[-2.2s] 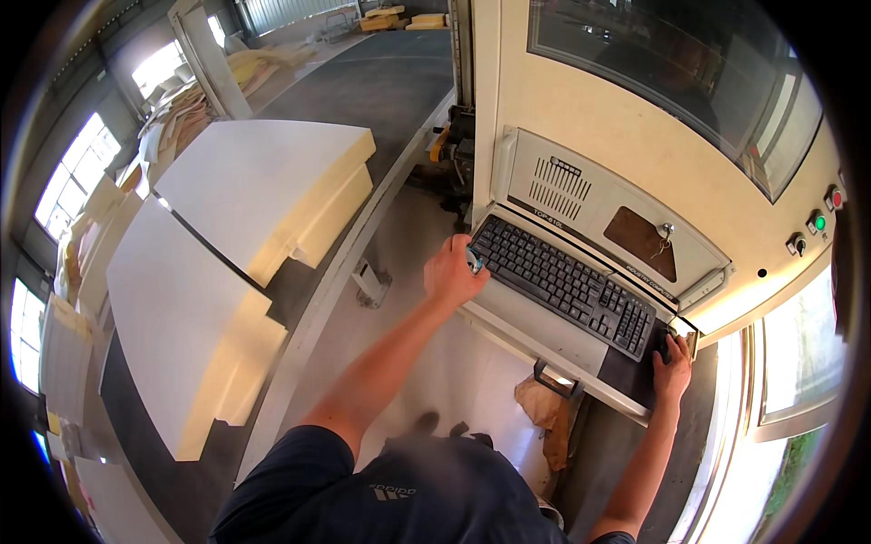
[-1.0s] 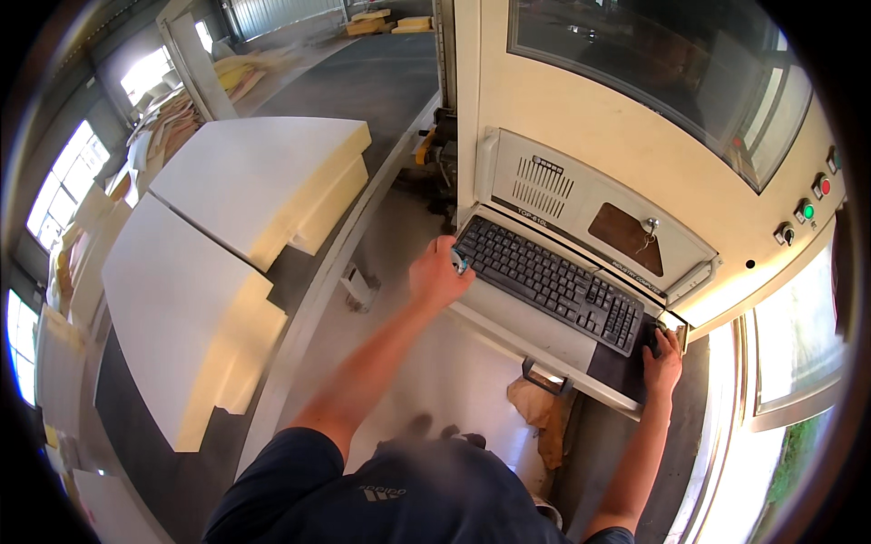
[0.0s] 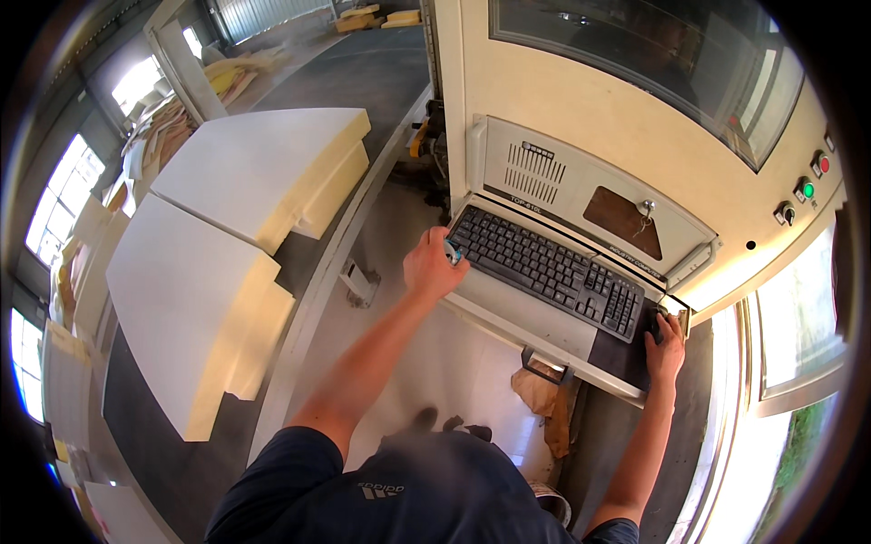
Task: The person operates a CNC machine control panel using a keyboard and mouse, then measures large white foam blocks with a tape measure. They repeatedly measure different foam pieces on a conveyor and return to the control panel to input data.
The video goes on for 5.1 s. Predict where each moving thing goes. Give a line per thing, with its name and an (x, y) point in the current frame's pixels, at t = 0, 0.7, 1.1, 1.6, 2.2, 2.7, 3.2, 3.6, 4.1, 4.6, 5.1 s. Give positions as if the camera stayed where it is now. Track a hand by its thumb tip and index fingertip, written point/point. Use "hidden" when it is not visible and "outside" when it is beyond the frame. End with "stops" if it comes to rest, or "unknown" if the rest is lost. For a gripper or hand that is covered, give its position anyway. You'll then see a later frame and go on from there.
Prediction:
blue and black tape measure: (452, 250) (452, 251) (452, 252) (450, 252) (450, 252) (450, 251) (450, 252) (449, 252) (366, 236) (305, 174) (341, 116)
black computer mouse: (657, 324) (658, 322) (658, 322) (658, 323) (658, 323) (657, 322) (657, 324) (658, 320) (519, 239) hidden hidden
left hand: (460, 259)/(444, 233) (461, 259)/(443, 233) (461, 259)/(443, 233) (460, 260)/(443, 233) (460, 260)/(443, 233) (459, 259)/(442, 233) (460, 260)/(442, 234) (459, 260)/(441, 233) (377, 238)/(374, 215) (298, 164)/(311, 165) (340, 117)/(343, 117)

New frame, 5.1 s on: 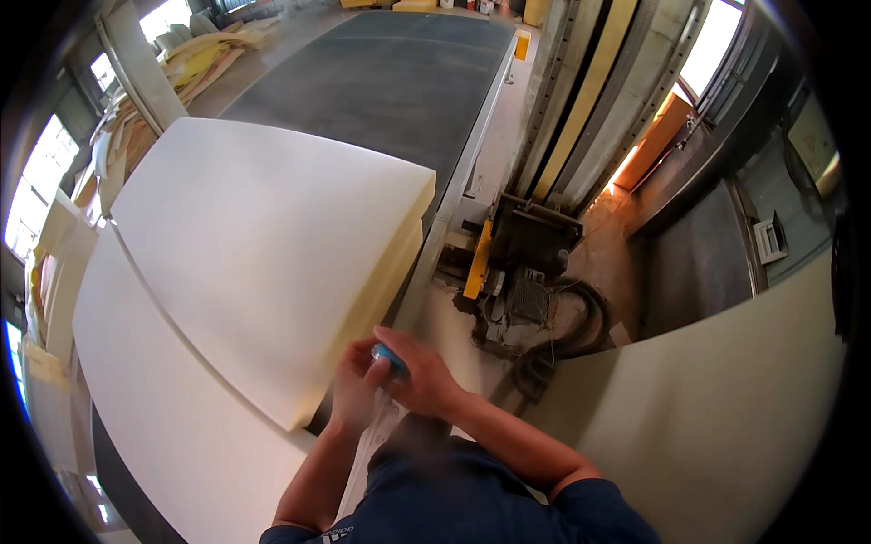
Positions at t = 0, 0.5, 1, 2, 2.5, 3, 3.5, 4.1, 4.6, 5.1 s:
blue and black tape measure: (388, 360) (454, 246) (482, 255) (472, 298) (432, 396) (373, 517) outside outside outside outside
left hand: (384, 358)/(386, 342) (398, 225)/(396, 221) (237, 266)/(218, 276) unknown
right hand: (391, 374)/(382, 330) (448, 261)/(445, 243) (477, 249)/(475, 256) (462, 298)/(458, 305) (470, 252)/(468, 261) (346, 255)/(336, 259) outside unknown

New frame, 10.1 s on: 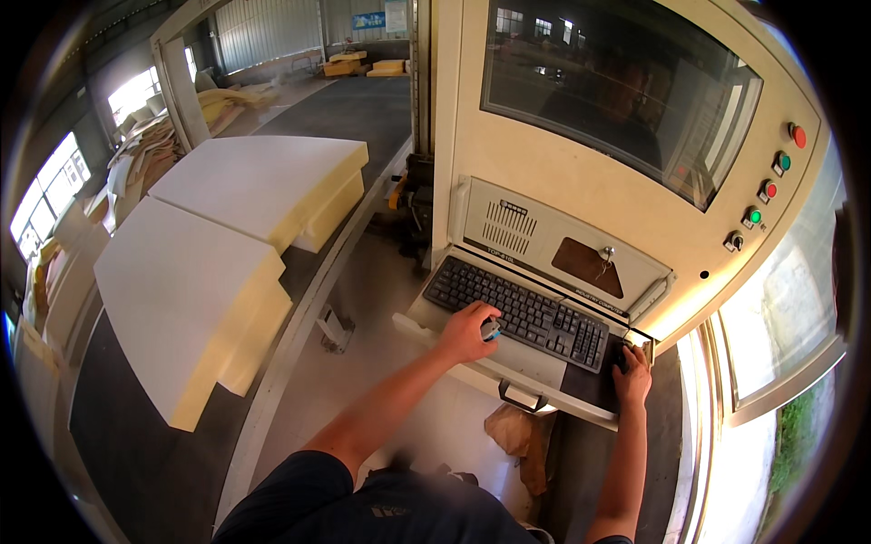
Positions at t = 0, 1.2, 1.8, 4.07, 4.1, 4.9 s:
blue and black tape measure: (490, 329) (491, 330) (484, 333) hidden hidden (259, 176)
large white foam block: (264, 186) (264, 186) (264, 186) (275, 217) stops
left hand: (493, 338)/(497, 316) (495, 338)/(498, 316) (489, 342)/(494, 317) (266, 182)/(262, 178) stops
right hand: (616, 370)/(627, 348) (617, 371)/(628, 348) (632, 355)/(651, 329) (351, 214)/(355, 224) stops

